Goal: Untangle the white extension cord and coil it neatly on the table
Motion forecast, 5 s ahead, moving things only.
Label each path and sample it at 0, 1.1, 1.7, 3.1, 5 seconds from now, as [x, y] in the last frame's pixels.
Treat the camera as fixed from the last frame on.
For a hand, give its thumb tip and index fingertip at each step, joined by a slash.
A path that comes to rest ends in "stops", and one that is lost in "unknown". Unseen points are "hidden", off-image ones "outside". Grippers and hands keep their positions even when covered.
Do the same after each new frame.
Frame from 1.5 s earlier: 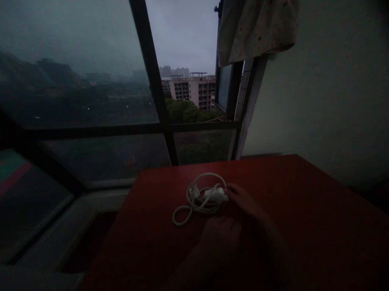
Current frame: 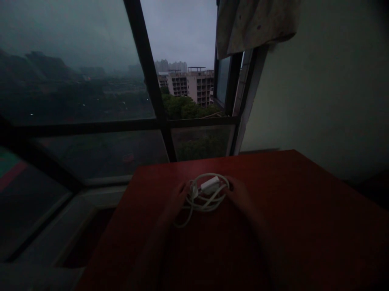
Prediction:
white extension cord: [207, 193] [207, 193] [207, 191] [208, 190] [193, 191]
right hand: [223, 186]/[219, 178] [220, 202]/[219, 202] [226, 179]/[223, 185] [231, 176]/[230, 184] [203, 177]/[202, 176]

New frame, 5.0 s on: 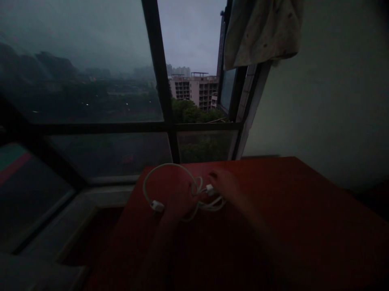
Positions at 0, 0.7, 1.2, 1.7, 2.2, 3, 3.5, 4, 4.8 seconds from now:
white extension cord: [198, 192] [200, 191] [202, 192] [202, 190] [206, 196] stops
left hand: [201, 193]/[194, 188] [206, 197]/[206, 193] [205, 193]/[203, 189] [208, 191]/[209, 187] [207, 198]/[211, 190] [210, 199]/[200, 177] [204, 196]/[201, 182] [207, 194]/[205, 182] [204, 195]/[208, 194]
right hand: [208, 179]/[206, 178] [212, 199]/[212, 189] unknown

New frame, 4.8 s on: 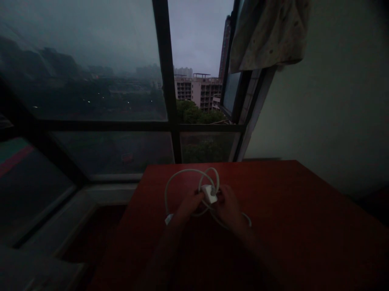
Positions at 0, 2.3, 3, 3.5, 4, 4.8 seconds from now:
white extension cord: [207, 195] [202, 193] [202, 198] [205, 196] [211, 197] [217, 194]
left hand: [206, 195]/[210, 194] [201, 184]/[199, 183] [202, 191]/[203, 193] [206, 193]/[205, 186] [212, 191]/[213, 186] [212, 195]/[212, 193]
right hand: [215, 201]/[212, 187] [205, 185]/[202, 177] [212, 184]/[211, 183] [220, 188]/[218, 186] [219, 195]/[218, 190] [263, 191]/[262, 188]

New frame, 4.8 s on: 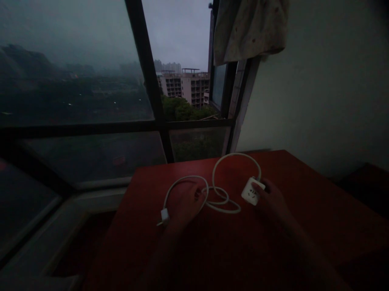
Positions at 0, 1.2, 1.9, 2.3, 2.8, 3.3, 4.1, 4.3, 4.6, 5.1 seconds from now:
white extension cord: [210, 191] [210, 187] [205, 187] [200, 188] [204, 188] [209, 191] [209, 204] [210, 206] [210, 205] [207, 201]
left hand: [205, 192]/[205, 190] [196, 185]/[198, 182] [150, 203]/[151, 196] [135, 212]/[134, 209] [170, 199]/[170, 196] [179, 217]/[185, 206] [178, 243]/[193, 221] [200, 244]/[209, 225] [216, 238]/[219, 220] [211, 225]/[214, 210]
right hand: [254, 184]/[254, 180] [253, 190]/[252, 190] [256, 192]/[255, 192] [256, 192]/[255, 192] [244, 196]/[241, 191] [222, 209]/[215, 207] [229, 217]/[225, 219] [226, 220]/[224, 223] [228, 225]/[222, 223] [256, 208]/[253, 202]

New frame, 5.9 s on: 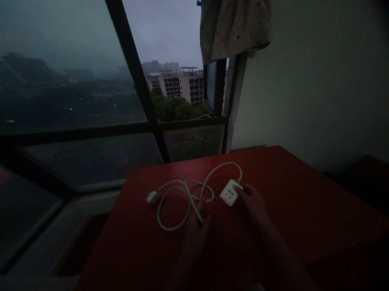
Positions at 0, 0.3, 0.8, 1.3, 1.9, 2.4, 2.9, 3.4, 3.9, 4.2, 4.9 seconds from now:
white extension cord: [194, 198] [191, 199] [191, 201] [194, 198] [199, 203] [203, 206] [202, 201] [206, 211] [205, 210] [204, 209] [196, 203]
left hand: [209, 216]/[205, 199] [210, 217]/[208, 201] [212, 219]/[205, 195] [208, 215]/[205, 197] [192, 225]/[205, 213] [216, 242]/[223, 223] [186, 217]/[195, 206] [190, 277]/[197, 236] unknown
right hand: [237, 186]/[236, 186] [214, 188]/[215, 178] [212, 210]/[207, 191] [222, 200]/[216, 196] [230, 184]/[228, 183] [227, 193]/[225, 190] [244, 197]/[237, 194] [239, 181]/[237, 179] [219, 184]/[216, 182] [214, 195]/[208, 184] [229, 197]/[221, 185]

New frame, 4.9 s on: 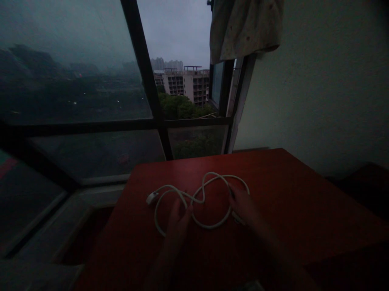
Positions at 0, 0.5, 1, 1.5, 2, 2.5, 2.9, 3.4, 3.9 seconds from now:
white extension cord: [198, 200] [209, 187] [205, 197] [207, 201] [209, 201] [202, 195] [194, 191] stops
left hand: [191, 205]/[189, 200] [210, 204]/[216, 189] [194, 218]/[205, 199] [194, 225]/[205, 209] [209, 230]/[211, 214] [194, 215]/[202, 206] [178, 218]/[188, 205] [208, 229]/[211, 228] [201, 221]/[205, 208]
right hand: [230, 196]/[223, 184] [218, 198]/[211, 193] [214, 196]/[208, 195] [235, 212]/[228, 207] [232, 209]/[235, 194] [226, 202]/[224, 186] [232, 198]/[224, 186] [217, 214]/[210, 212] [217, 213]/[210, 211]

